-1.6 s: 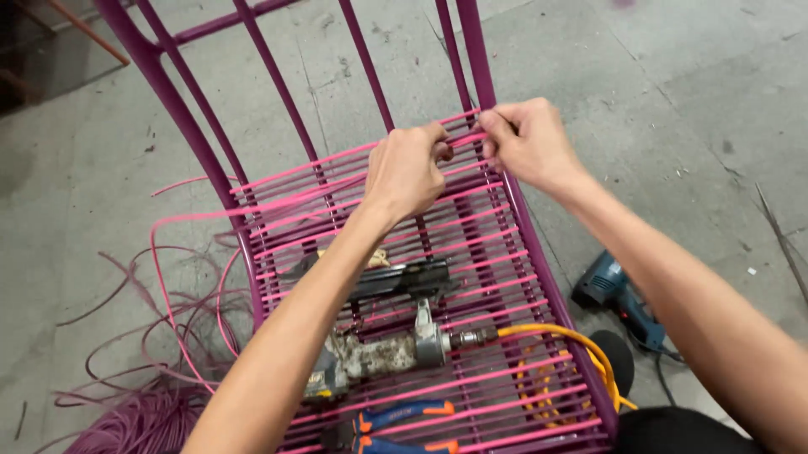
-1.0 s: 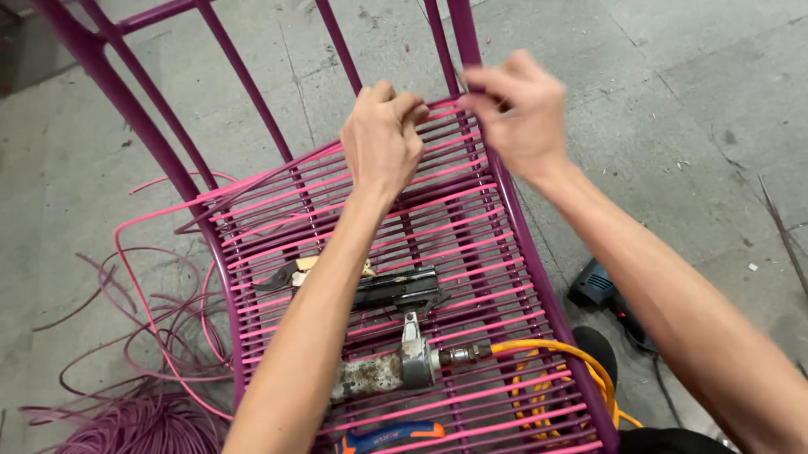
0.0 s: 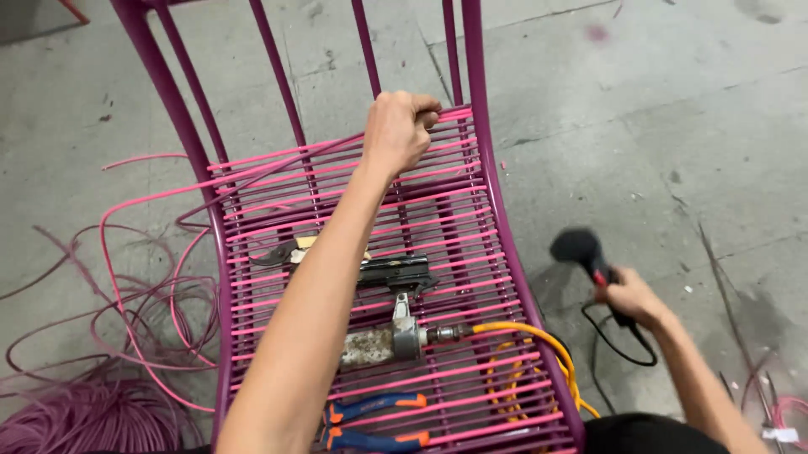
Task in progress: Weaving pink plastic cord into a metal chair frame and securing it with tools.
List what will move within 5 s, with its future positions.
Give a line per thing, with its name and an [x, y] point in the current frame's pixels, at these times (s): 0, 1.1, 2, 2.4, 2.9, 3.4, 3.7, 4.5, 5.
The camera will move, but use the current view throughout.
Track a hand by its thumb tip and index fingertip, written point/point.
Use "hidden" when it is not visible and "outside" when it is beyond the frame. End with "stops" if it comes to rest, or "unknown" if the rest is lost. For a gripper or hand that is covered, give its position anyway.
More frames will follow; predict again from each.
blue Bosch heat gun: [588, 259] [573, 183] [572, 179] [568, 179] [563, 176] [560, 177] [560, 181] [566, 174] [565, 193]
right hand: [595, 288]/[599, 282] [536, 226]/[550, 211] [542, 211]/[550, 210] [536, 208]/[543, 212] [534, 206]/[538, 210] [533, 206]/[537, 210] [535, 218]/[539, 209] [535, 205]/[540, 208] [546, 234]/[549, 221]

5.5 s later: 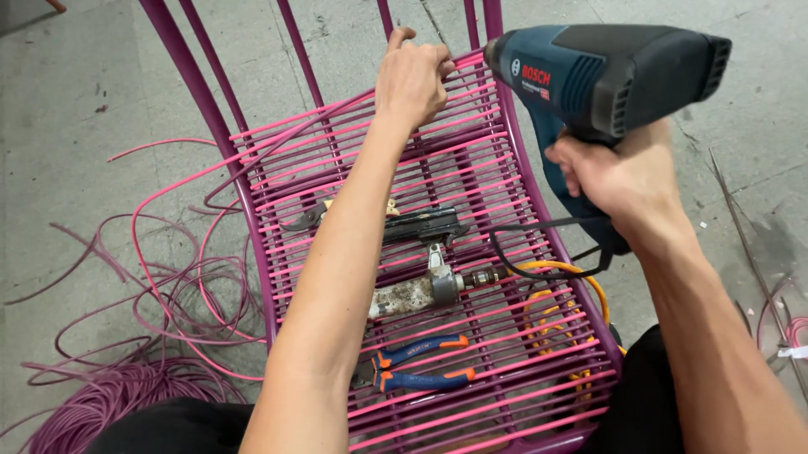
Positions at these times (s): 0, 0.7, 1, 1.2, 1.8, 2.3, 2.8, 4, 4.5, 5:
blue Bosch heat gun: [596, 97] [599, 130] [608, 98] [593, 85] [596, 84] [701, 146] [592, 247] [574, 232] stops
worn grey pneumatic staple gun: [404, 281] [404, 281] [404, 281] [404, 281] [404, 281] [404, 281] [404, 281] [382, 267] [468, 247] [544, 103]
pink plastic cord strands: [297, 134] [297, 135] [294, 133] [293, 133] [293, 135] [293, 135] [294, 132] [300, 145] [300, 150] [301, 151]
left hand: [447, 60]/[446, 66] [446, 62]/[444, 65] [446, 61]/[445, 66] [444, 61]/[443, 67] [445, 63]/[442, 69] [445, 66]/[442, 74] [445, 68]/[442, 75] [435, 83]/[452, 76] [427, 96]/[450, 85] [424, 104]/[447, 80]
right hand: [555, 147]/[560, 147] [577, 185]/[576, 163] [570, 157]/[575, 151] [556, 141]/[562, 141] [560, 140]/[566, 138] [693, 183]/[682, 167] [600, 272]/[604, 248] [390, 340]/[363, 299] [504, 301]/[479, 231] [540, 147]/[544, 127]

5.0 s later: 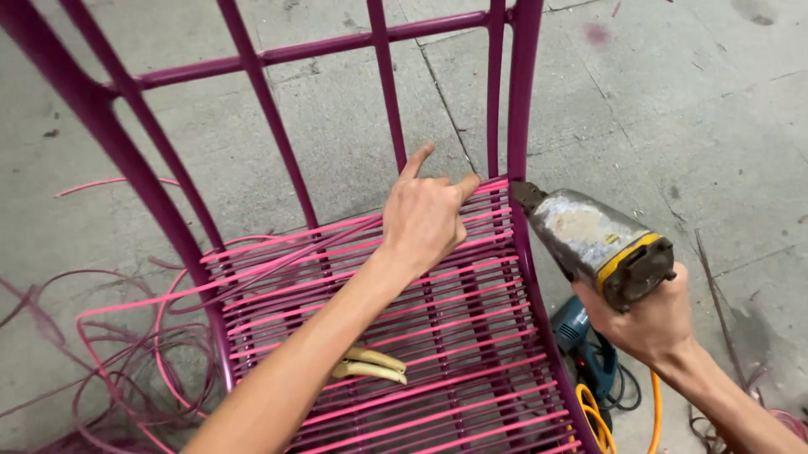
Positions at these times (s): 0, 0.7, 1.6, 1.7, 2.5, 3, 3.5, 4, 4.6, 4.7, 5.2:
worn grey pneumatic staple gun: [593, 242] [584, 242] [575, 239] [566, 240] [474, 430] stops
pink plastic cord strands: [297, 256] [301, 258] [299, 259] [302, 259] [293, 264] [264, 272] [262, 280] [264, 271] [277, 268] stops
left hand: [447, 209]/[477, 184] [453, 209]/[478, 182] [455, 212]/[476, 188] [454, 210]/[476, 188] [461, 200]/[453, 185] [394, 229]/[398, 213] [377, 237]/[410, 211] [400, 216]/[418, 205] [395, 225]/[412, 212] [401, 221]/[405, 213] [397, 224]/[418, 211]
right hand: [580, 282]/[585, 256] [566, 280]/[572, 264] [565, 279]/[569, 259] [570, 295]/[570, 276] [495, 372]/[470, 358] [455, 204]/[456, 202] [450, 205]/[444, 194] [457, 203]/[442, 192] [455, 233]/[446, 210] [447, 226]/[445, 211] [454, 219]/[451, 209]

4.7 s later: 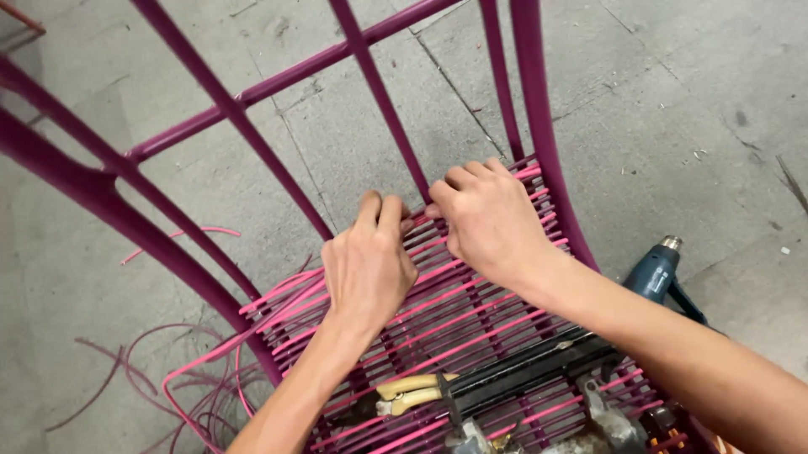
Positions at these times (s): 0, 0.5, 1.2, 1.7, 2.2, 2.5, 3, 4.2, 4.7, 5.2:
worn grey pneumatic staple gun: [530, 416] [530, 416] [530, 416] [530, 416] [530, 416] [519, 405] [608, 250] [558, 241] [569, 241] [556, 244]
pink plastic cord strands: [288, 305] [288, 302] [269, 302] [265, 309] [270, 304] [270, 308] [262, 299] stops
left hand: [402, 226]/[403, 217] [397, 230]/[415, 211] [388, 246]/[408, 212] [389, 241]/[406, 212] [393, 227]/[403, 208] [394, 227]/[402, 208] [386, 232]/[390, 208] [378, 233]/[376, 214] stops
right hand: [452, 218]/[446, 203] [458, 208]/[452, 199] [463, 207]/[431, 193] [475, 203]/[432, 187] [522, 327]/[503, 307] [537, 442]/[477, 423] [615, 332]/[620, 305] [554, 300]/[566, 291] [574, 309]/[591, 295] [564, 306]/[577, 299]

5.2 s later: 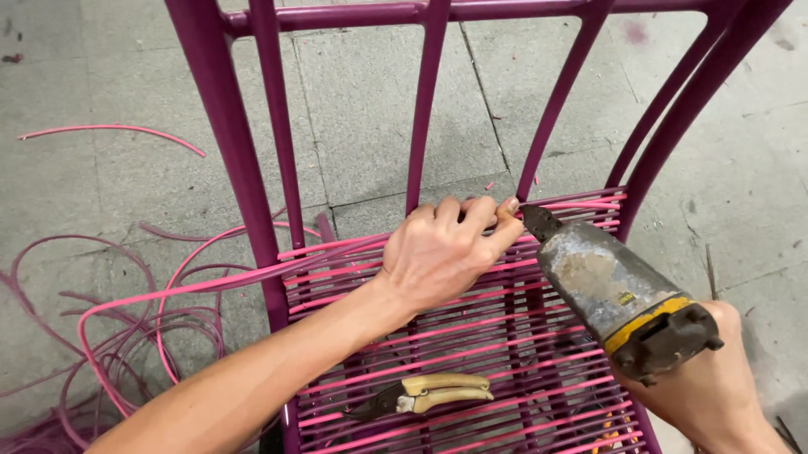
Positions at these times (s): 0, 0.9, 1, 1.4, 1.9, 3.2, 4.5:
worn grey pneumatic staple gun: [616, 290] [621, 295] [621, 296] [615, 294] [531, 437] outside outside
pink plastic cord strands: [328, 259] [327, 258] [326, 259] [331, 257] [339, 267] [351, 288] [274, 294]
left hand: [491, 228]/[503, 208] [491, 227]/[501, 206] [491, 227]/[502, 208] [496, 229]/[511, 207] [480, 237]/[505, 212] [481, 240]/[505, 207] [390, 260]/[437, 232]
right hand: [615, 348]/[632, 345] [621, 353]/[639, 348] [620, 355]/[637, 349] [601, 350]/[616, 333] outside/[545, 402] [543, 216]/[554, 205] [493, 234]/[464, 216]

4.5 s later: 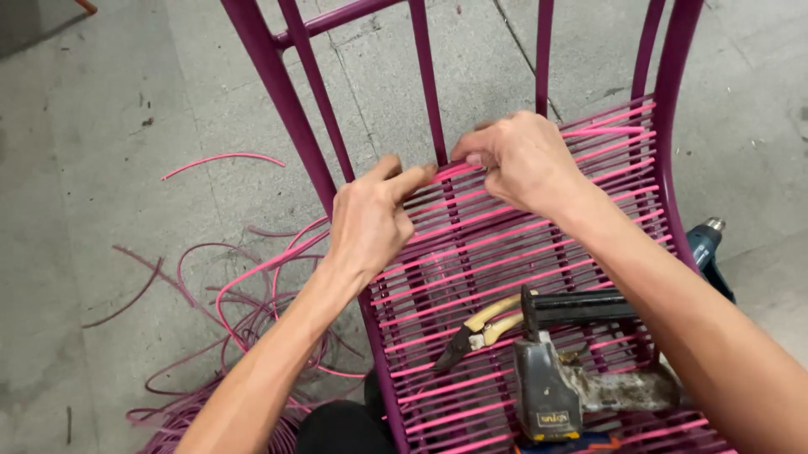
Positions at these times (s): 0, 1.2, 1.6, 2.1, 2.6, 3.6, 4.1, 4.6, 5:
blue Bosch heat gun: [704, 250] [704, 250] [704, 250] [670, 257] [706, 219] [593, 435] [633, 419] [597, 397] [636, 383]
pink plastic cord strands: [318, 238] [447, 163] [454, 164] [436, 168] [421, 172] [299, 232] [306, 237] [301, 247] [303, 252]
left hand: [400, 200]/[432, 169] [406, 184]/[424, 169] [405, 184]/[425, 171] [390, 195]/[409, 171] [384, 202]/[416, 170] [385, 188]/[395, 179] [389, 187]/[383, 186] [385, 192]/[380, 192] [387, 198]/[380, 198]
right hand: [487, 163]/[457, 153] [622, 108]/[606, 96] [647, 172]/[626, 155] [663, 291]/[664, 274] [719, 240]/[720, 249] [664, 340]/[555, 314] [637, 326]/[558, 316] [608, 334]/[563, 335] [618, 325]/[577, 334]

